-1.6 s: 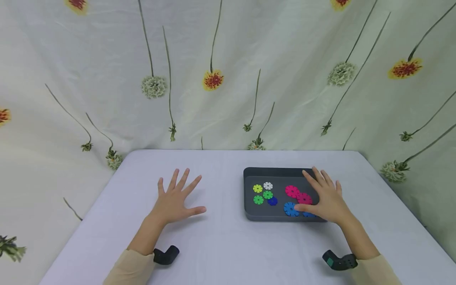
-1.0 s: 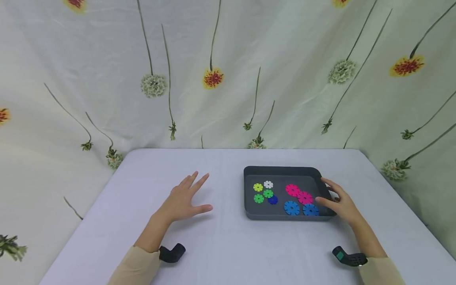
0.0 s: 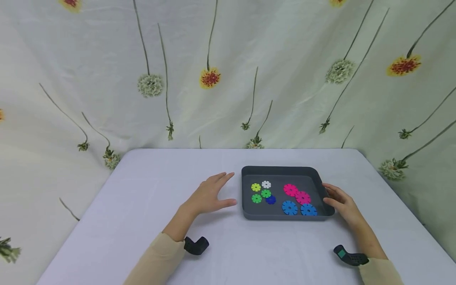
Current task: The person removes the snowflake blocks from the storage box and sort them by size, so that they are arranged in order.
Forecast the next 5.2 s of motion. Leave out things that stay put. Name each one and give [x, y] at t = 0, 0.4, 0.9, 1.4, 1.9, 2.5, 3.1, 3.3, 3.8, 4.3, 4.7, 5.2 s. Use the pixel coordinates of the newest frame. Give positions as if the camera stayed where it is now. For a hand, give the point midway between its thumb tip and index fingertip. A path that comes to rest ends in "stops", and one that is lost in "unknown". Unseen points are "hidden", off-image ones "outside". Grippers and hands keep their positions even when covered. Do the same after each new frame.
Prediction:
small yellow snowflake block: [256, 187] [256, 187] [256, 187] [256, 187] [257, 186] [257, 184] [253, 175] [250, 174] [242, 173] [235, 175] [228, 177] [225, 183]
left hand: [226, 187] [237, 186] [245, 184] [248, 182] [250, 185] [250, 184] [247, 177] [244, 176] [236, 173] [228, 175] [221, 178] [218, 182]

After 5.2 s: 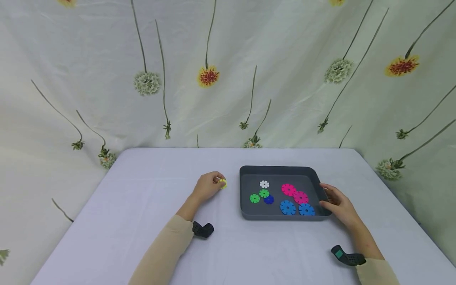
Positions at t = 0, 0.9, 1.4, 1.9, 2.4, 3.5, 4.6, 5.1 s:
left hand: [216, 181] [214, 183] [214, 180] [222, 176] [237, 173] [258, 188] [259, 191] [258, 187]

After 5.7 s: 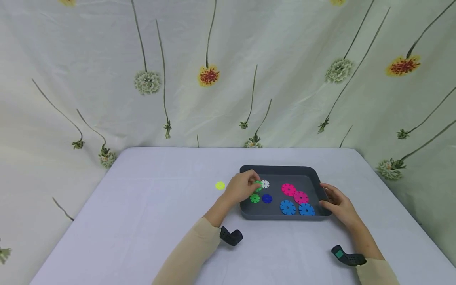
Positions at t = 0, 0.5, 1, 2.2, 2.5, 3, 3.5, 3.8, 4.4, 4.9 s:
small green snowflake block: [259, 186] [247, 182] [232, 183] [204, 187] [203, 187] [207, 184] stops
left hand: [251, 183] [239, 179] [225, 180] [196, 182] [194, 182] [198, 180] [199, 181] [199, 181] [199, 179] [209, 176]

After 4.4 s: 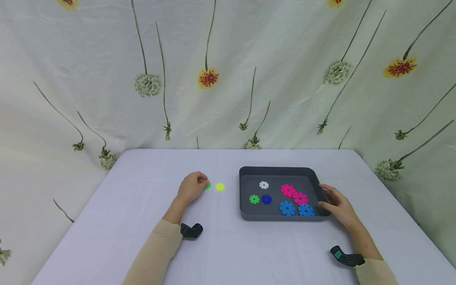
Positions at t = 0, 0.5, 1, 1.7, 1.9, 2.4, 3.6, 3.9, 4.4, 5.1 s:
small white snowflake block: [264, 185] [264, 185] [264, 185] [264, 185] [264, 185] [264, 185] [264, 184] [264, 182] [265, 181] [256, 177]
left hand: [199, 181] [209, 177] [224, 175] [244, 177] [250, 179] [259, 180] [255, 183] [256, 181] [256, 177] [247, 174]

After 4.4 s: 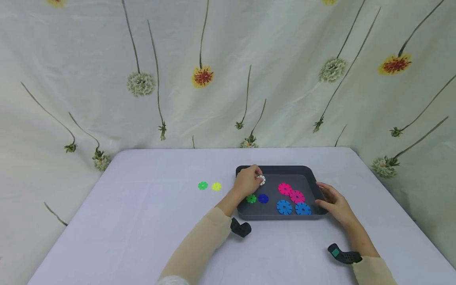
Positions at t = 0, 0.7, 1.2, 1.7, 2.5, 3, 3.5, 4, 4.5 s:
small white snowflake block: [261, 180] [253, 176] [242, 176] [233, 176] [215, 177] [207, 178] [198, 178] [192, 179] [189, 183]
left hand: [253, 177] [244, 174] [233, 173] [224, 173] [207, 174] [199, 176] [190, 176] [182, 176] [180, 179]

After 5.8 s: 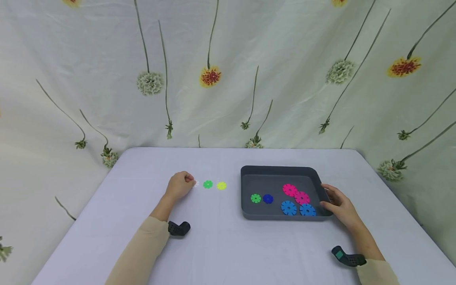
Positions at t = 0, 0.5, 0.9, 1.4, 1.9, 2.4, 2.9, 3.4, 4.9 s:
left hand: [184, 181] [185, 180] [190, 179] [200, 177] [208, 176] [217, 179] [227, 181] [243, 185] [248, 197]

